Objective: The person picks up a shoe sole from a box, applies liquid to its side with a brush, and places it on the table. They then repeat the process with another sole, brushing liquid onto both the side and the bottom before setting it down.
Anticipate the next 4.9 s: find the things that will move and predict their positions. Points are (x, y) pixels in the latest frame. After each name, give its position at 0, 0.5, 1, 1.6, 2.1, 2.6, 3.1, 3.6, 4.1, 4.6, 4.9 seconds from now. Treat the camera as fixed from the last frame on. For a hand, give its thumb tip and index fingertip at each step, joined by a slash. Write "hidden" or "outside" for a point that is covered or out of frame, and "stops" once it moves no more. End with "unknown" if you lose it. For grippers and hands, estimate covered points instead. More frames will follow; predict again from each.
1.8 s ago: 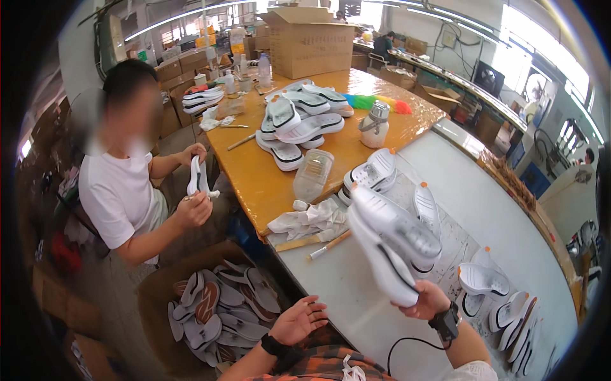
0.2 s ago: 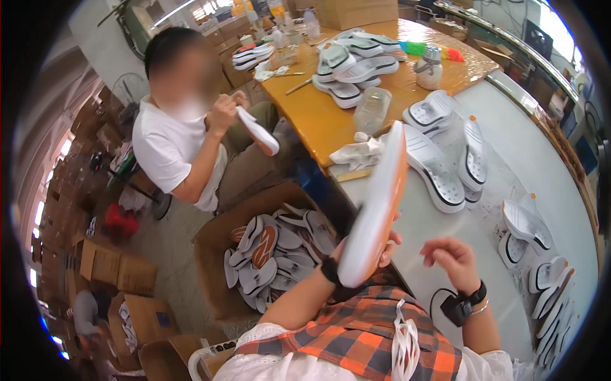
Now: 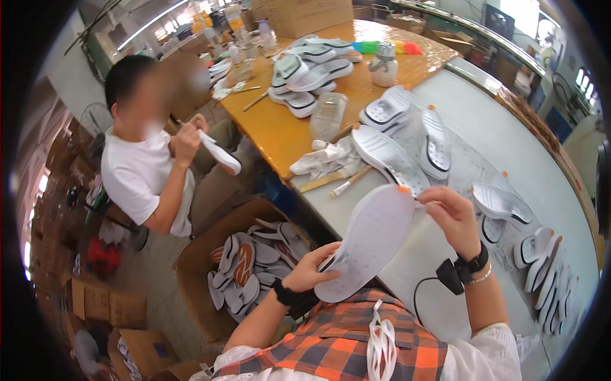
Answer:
white and orange shoe sole: (368, 243) (351, 216) (304, 29) (333, 42) stops
white and orange shoe sole: (390, 160) (390, 160) (390, 160) (372, 166) (380, 192) (401, 206) (418, 213) (423, 219) (416, 234) (367, 207) (363, 209)
white and orange shoe sole: (435, 143) (435, 143) (435, 143) (435, 143) (424, 125) (451, 195) (472, 213) (478, 196) (463, 196) (433, 223) (426, 234)
white and orange shoe sole: (432, 173) (432, 173) (432, 173) (432, 173) (420, 156) (426, 211) (445, 220) (452, 214) (445, 224) (415, 223) (407, 227)
left hand: (340, 276)/(345, 245) (346, 262)/(343, 229) (380, 207)/(383, 198) (373, 206)/(369, 180) (376, 205)/(379, 193) (414, 216)/(411, 193) (409, 228)/(409, 194) (406, 209)/(409, 192) (396, 212)/(412, 208) (345, 188)/(375, 180) (340, 193)/(380, 186)
right hand: (428, 204)/(422, 203) (394, 233)/(383, 221) (389, 91)/(381, 86) (431, 175)/(437, 170) (446, 171)/(437, 169) (471, 244)/(451, 219) (469, 234)/(445, 218) (480, 216)/(458, 200) (476, 216)/(449, 207) (458, 245)/(446, 199) (456, 270)/(446, 202)

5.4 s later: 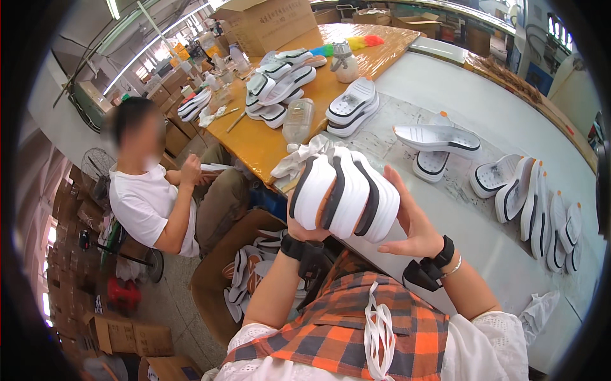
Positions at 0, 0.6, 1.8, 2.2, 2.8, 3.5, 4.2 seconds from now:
white and orange shoe sole: (312, 190) (307, 224) (275, 243) (314, 252) (325, 256) (285, 249) (281, 260)
white and orange shoe sole: (377, 197) (365, 208) (360, 117) (266, 61) stops
white and orange shoe sole: (346, 193) (335, 218) (288, 209) (312, 221) (320, 233) (318, 238) (321, 232)
left hand: (299, 185)/(324, 171) (297, 222)/(317, 210) (276, 250)/(285, 232) (303, 260)/(308, 234) (320, 265)/(316, 246) (275, 242)/(296, 234) (289, 247)/(308, 250)
right hand: (381, 249)/(394, 170) (377, 283)/(374, 228) (366, 157)/(359, 150) (323, 210)/(319, 202) (377, 238)/(377, 235) (350, 275)/(334, 242) (353, 300)/(350, 241)

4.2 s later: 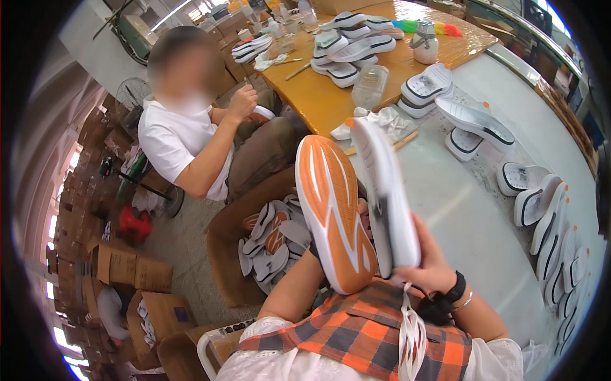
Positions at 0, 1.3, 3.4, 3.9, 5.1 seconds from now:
white and orange shoe sole: (334, 214) (420, 194) hidden hidden hidden
white and orange shoe sole: (385, 195) (447, 186) hidden hidden hidden
white and orange shoe sole: (475, 122) (475, 122) (464, 120) (468, 107) (519, 175)
white and orange shoe sole: (464, 143) (464, 143) (464, 143) (464, 143) (516, 210)
white and orange shoe sole: (427, 84) (427, 84) (427, 84) (432, 89) (487, 132)
white and orange shoe sole: (422, 105) (422, 105) (422, 105) (434, 113) (478, 189)
left hand: (347, 203)/(364, 212) (407, 241)/(395, 184) (401, 104)/(401, 105) (420, 93)/(410, 102) (453, 181)/(428, 160)
right hand: (400, 272)/(409, 212) (446, 222)/(429, 215) (500, 130)/(505, 131) (492, 142)/(486, 146) (527, 232)/(535, 189)

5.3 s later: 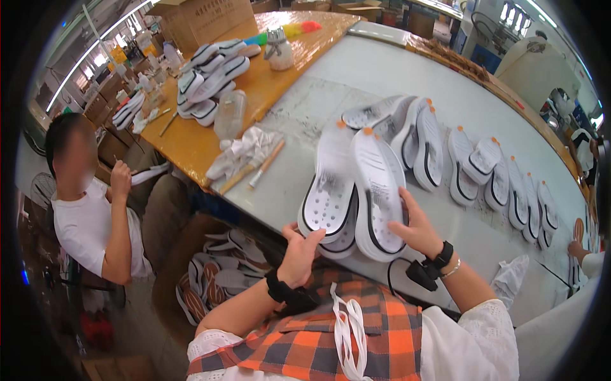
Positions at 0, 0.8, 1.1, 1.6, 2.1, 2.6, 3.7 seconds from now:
white and orange shoe sole: (379, 190) (392, 185) (316, 195) (257, 220) (304, 248) (219, 89) (243, 70)
white and orange shoe sole: (374, 224) (384, 205) (384, 205) (384, 205) (384, 205) (384, 205) (363, 195)
white and orange shoe sole: (329, 181) (315, 187) (315, 187) (315, 187) (315, 187) (315, 187) (367, 227)
white and orange shoe sole: (338, 233) (339, 252) (339, 252) (339, 252) (339, 252) (339, 252) (359, 247)
left hand: (319, 225)/(301, 219) (387, 254)/(370, 191) (315, 205)/(326, 190) (262, 229)/(299, 213) (284, 284)/(278, 241) (206, 113)/(220, 102) (334, 217)/(338, 210)
right hand: (391, 223)/(398, 187) (392, 227)/(389, 199) (377, 243)/(358, 216) (360, 195)/(348, 193) (333, 182)/(326, 179) (457, 203)/(449, 201) (404, 222)/(380, 191)

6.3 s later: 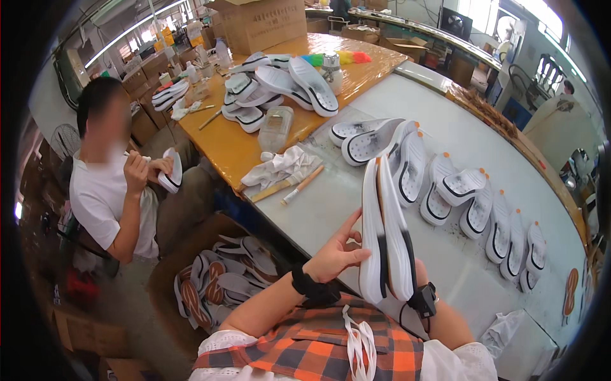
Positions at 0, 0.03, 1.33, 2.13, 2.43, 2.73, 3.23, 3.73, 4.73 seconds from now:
wooden-handled small brush: (303, 184) (303, 184) hidden (310, 202) (337, 198) (384, 212) (318, 257) (337, 277) (334, 240)
white and orange shoe sole: (395, 229) (398, 228) (365, 241) (257, 282) (285, 283) (306, 285) (312, 288) (320, 288) (254, 260)
white and orange shoe sole: (372, 231) (374, 230) (336, 244) (221, 293) (251, 294) (273, 297) (278, 303) (285, 303) (222, 276)
left hand: (367, 251)/(360, 211) (370, 251)/(361, 210) (328, 250)/(346, 242) (282, 302)/(296, 287) (322, 305)/(329, 296) (347, 320)/(352, 314) (360, 332)/(359, 324) (363, 335)/(363, 327) (236, 246)/(255, 237)
right hand: (400, 255)/(384, 250) (403, 254)/(386, 251) (399, 286)/(387, 258) (321, 203)/(318, 202) (340, 188)/(340, 179) (384, 198)/(370, 197) (299, 267)/(304, 266) (305, 278)/(310, 273) (311, 307)/(300, 260)

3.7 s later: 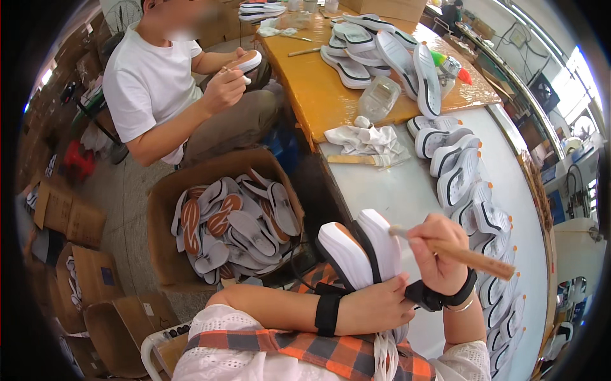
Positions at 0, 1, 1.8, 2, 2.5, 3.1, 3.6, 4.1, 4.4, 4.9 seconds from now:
wooden-handled small brush: (452, 251) (405, 222) (405, 222) (405, 222) (405, 222) (405, 222) (405, 222) (405, 222) (400, 227) (399, 299)
white and orange shoe sole: (384, 259) (328, 207) (343, 240) (334, 252) (340, 257) (355, 261) (359, 253) (329, 264) (327, 257) (322, 262)
white and orange shoe sole: (347, 261) (302, 210) (297, 246) (293, 244) (299, 251) (309, 263) (220, 228) stops
left hand: (396, 316)/(398, 309) (306, 185)/(326, 184) (309, 216)/(327, 217) (314, 221)/(331, 225) (318, 228)/(335, 234) (314, 236)/(326, 243) (246, 221)/(284, 224) (334, 251)/(368, 249) (322, 244)/(359, 243) (316, 252)/(346, 255)
right hand: (408, 244)/(416, 242) (374, 273)/(379, 226) (347, 303)/(382, 248) (353, 289)/(367, 264) (371, 279)/(373, 267) (361, 291)/(374, 245) (356, 290)/(380, 241) (396, 271)/(398, 261) (399, 228)/(407, 230) (402, 295)/(389, 280)

